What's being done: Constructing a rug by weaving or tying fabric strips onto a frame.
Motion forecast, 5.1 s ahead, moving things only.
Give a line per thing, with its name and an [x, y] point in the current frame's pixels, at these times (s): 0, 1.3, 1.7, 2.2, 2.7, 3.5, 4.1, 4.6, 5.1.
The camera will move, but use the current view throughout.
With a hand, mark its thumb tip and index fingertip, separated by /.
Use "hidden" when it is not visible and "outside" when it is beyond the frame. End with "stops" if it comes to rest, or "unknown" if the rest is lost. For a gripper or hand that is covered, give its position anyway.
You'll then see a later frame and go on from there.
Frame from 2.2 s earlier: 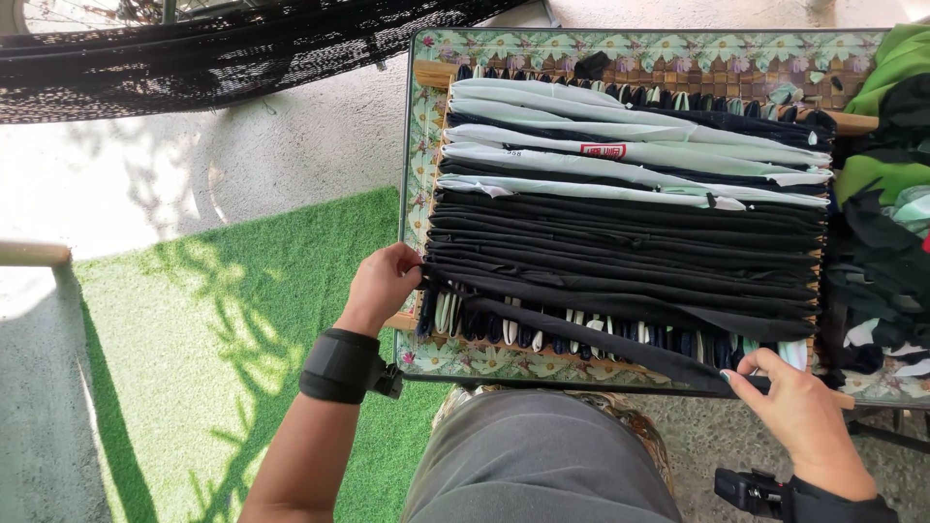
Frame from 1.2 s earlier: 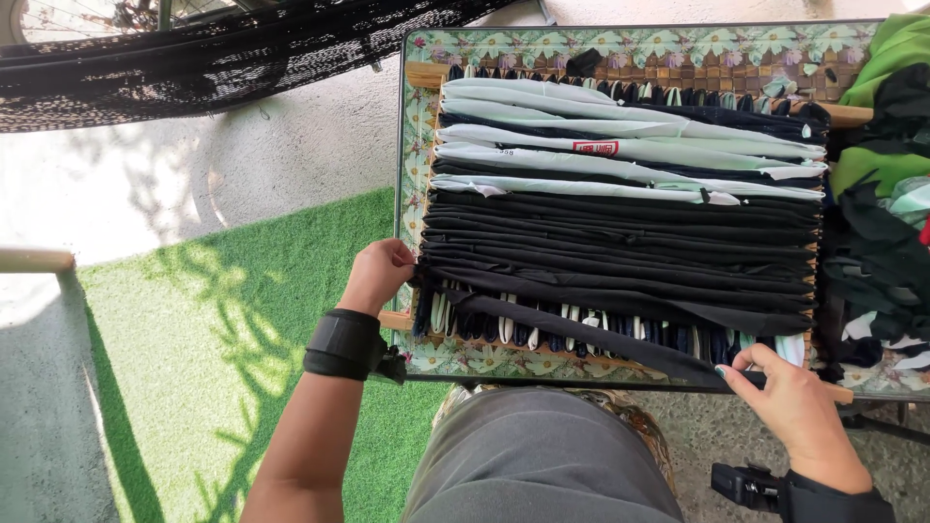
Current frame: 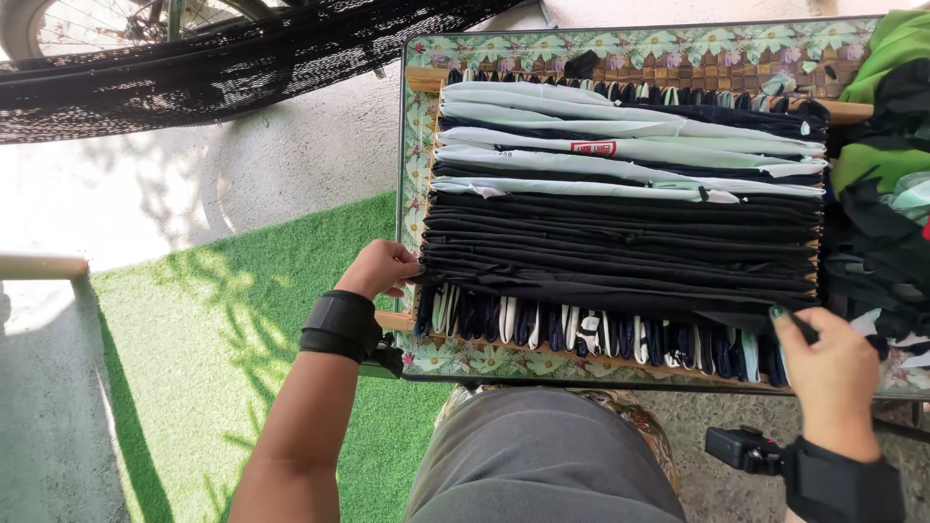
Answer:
black fabric strip: [610, 299] [614, 328] [614, 320] [634, 325] [570, 334] [670, 322] [790, 338] [723, 319] [733, 333]
black fabric strip: hidden hidden hidden hidden hidden [903, 106] [903, 106] [870, 103] outside
left hand: [419, 269]/[412, 273] [407, 270]/[410, 271] [409, 275]/[409, 272] [412, 275]/[408, 274] [402, 277]/[394, 278] [704, 323]/[701, 271] outside/[915, 304] [820, 377]/[818, 350] [827, 382]/[826, 351]
right hand: [778, 320]/[796, 326] [421, 272]/[424, 266] [427, 283]/[422, 279] [475, 302]/[424, 280] [649, 370]/[641, 354] [853, 378]/[861, 352] outside [918, 115]/outside outside

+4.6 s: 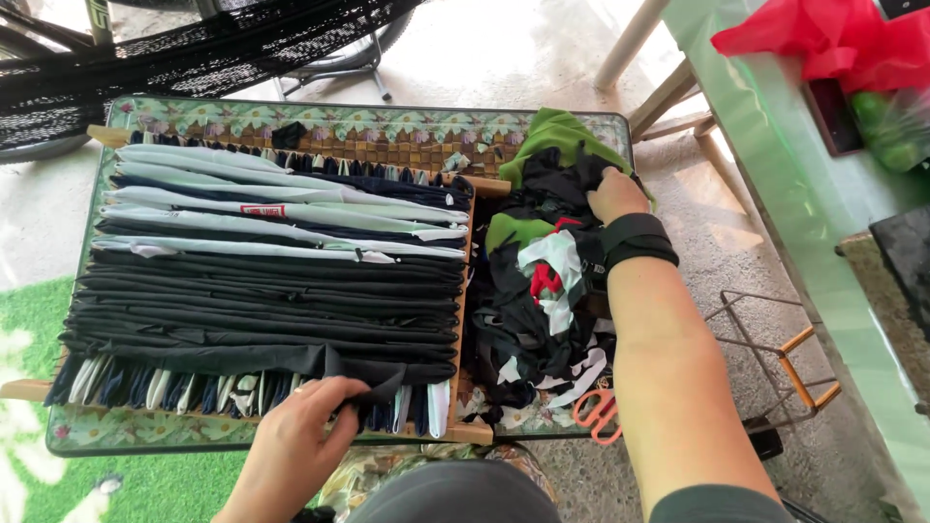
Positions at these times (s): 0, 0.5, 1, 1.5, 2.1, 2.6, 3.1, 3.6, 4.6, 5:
black fabric strip: [240, 359] [234, 372] [209, 409] [213, 395] [154, 412] [203, 409] [246, 394] [258, 406] [234, 411] [218, 430]
black fabric strip: [574, 177] [655, 140] [703, 177] [551, 277] [543, 283] [548, 306] [568, 308] [590, 304] [564, 314] [574, 314]
left hand: [354, 415]/[363, 390] [348, 419]/[356, 390] [377, 423]/[374, 393] [367, 420]/[360, 396] [308, 421]/[310, 396] [403, 377]/[409, 361] [473, 366]/[484, 344] [515, 363]/[523, 350] [479, 344]/[480, 337] [470, 412]/[476, 404]
right hand: [592, 189]/[604, 175] [729, 107]/[720, 99] [867, 135]/[852, 127] [669, 213]/[679, 195] [386, 326]/[389, 316] [456, 355]/[447, 328] [566, 347]/[564, 346] [581, 357]/[571, 341] [509, 354]/[509, 341] [504, 335]/[495, 339]

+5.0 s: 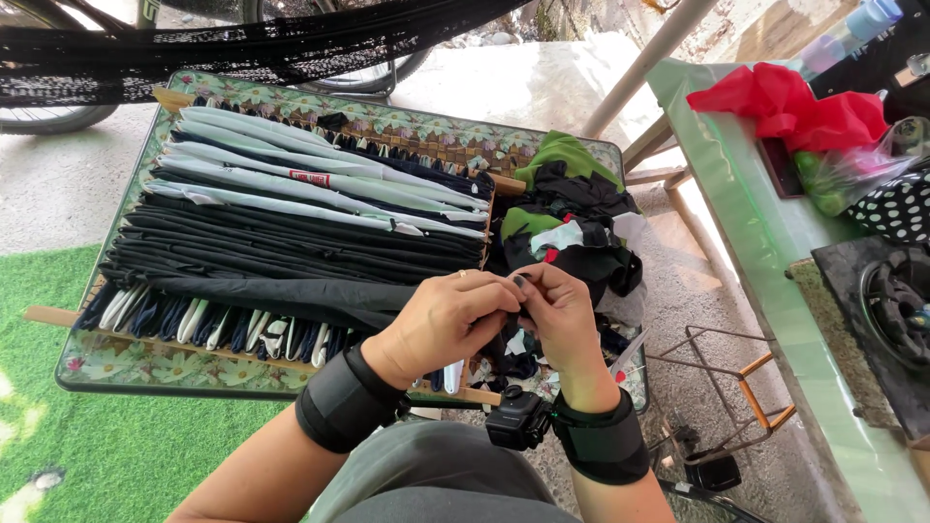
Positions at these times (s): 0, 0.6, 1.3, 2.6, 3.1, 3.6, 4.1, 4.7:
black fabric strip: [298, 293] [282, 306] stops
left hand: [499, 316]/[509, 302] [481, 295]/[480, 295] [483, 293]/[491, 303] [491, 315]/[493, 305] [485, 321]/[482, 311] [473, 310]/[478, 302] [473, 307]/[474, 303] [472, 294]/[460, 295]
right hand: [521, 280]/[512, 284] [495, 331]/[487, 320] [521, 330]/[513, 322] [509, 313]/[512, 306] [506, 299]/[506, 297] [493, 313]/[495, 304] [492, 306]/[496, 298] [482, 339]/[487, 337]

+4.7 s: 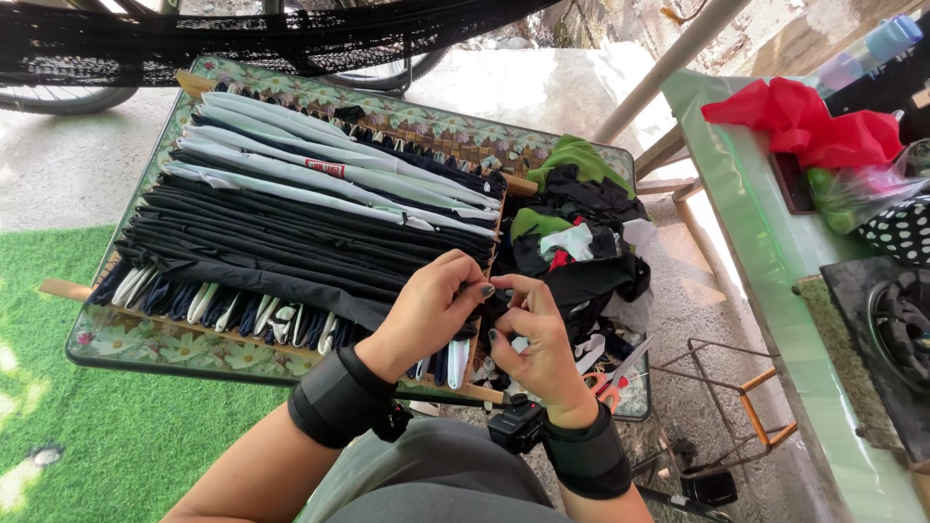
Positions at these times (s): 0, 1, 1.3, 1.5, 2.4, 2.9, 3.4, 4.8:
black fabric strip: [298, 292] [303, 287] [304, 282] [306, 284] [302, 290] [307, 289] [315, 280] [334, 285]
black fabric strip: [584, 280] [588, 280] [592, 279] [591, 280] [582, 282] [584, 280] [582, 284] [578, 303]
left hand: [489, 292]/[476, 293] [488, 315]/[489, 314] [480, 297]/[480, 302] [477, 287]/[474, 287] [489, 338]/[483, 332] [490, 317]/[487, 320] [494, 306]/[474, 312] [517, 317]/[524, 305]
right hand: [495, 338]/[500, 336] [496, 327]/[509, 321] [487, 326]/[495, 326] [483, 337]/[489, 337] [518, 325]/[533, 343] [496, 338]/[504, 332] [499, 338]/[510, 341] [579, 413]/[579, 380]

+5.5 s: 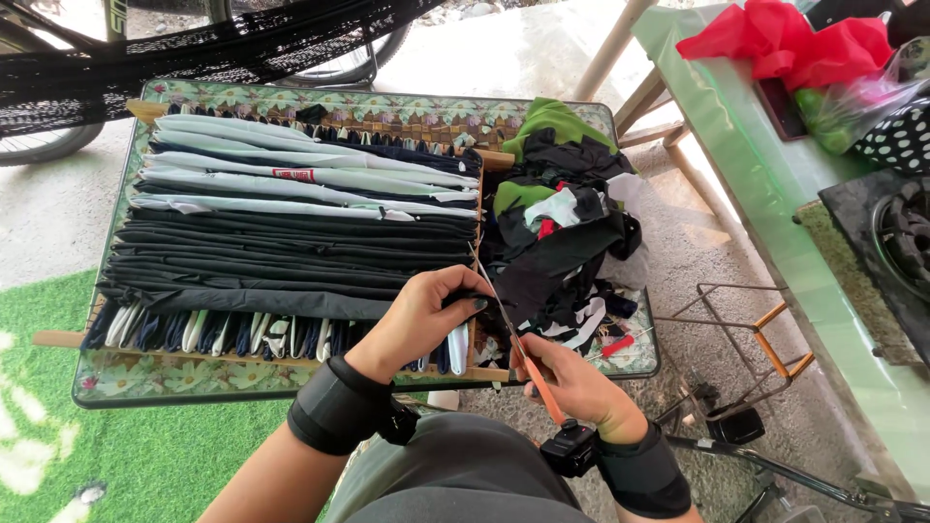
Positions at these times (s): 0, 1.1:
left hand: [476, 308]/[490, 297] [461, 277]/[452, 283]
right hand: [519, 381]/[512, 368] [510, 378]/[523, 327]

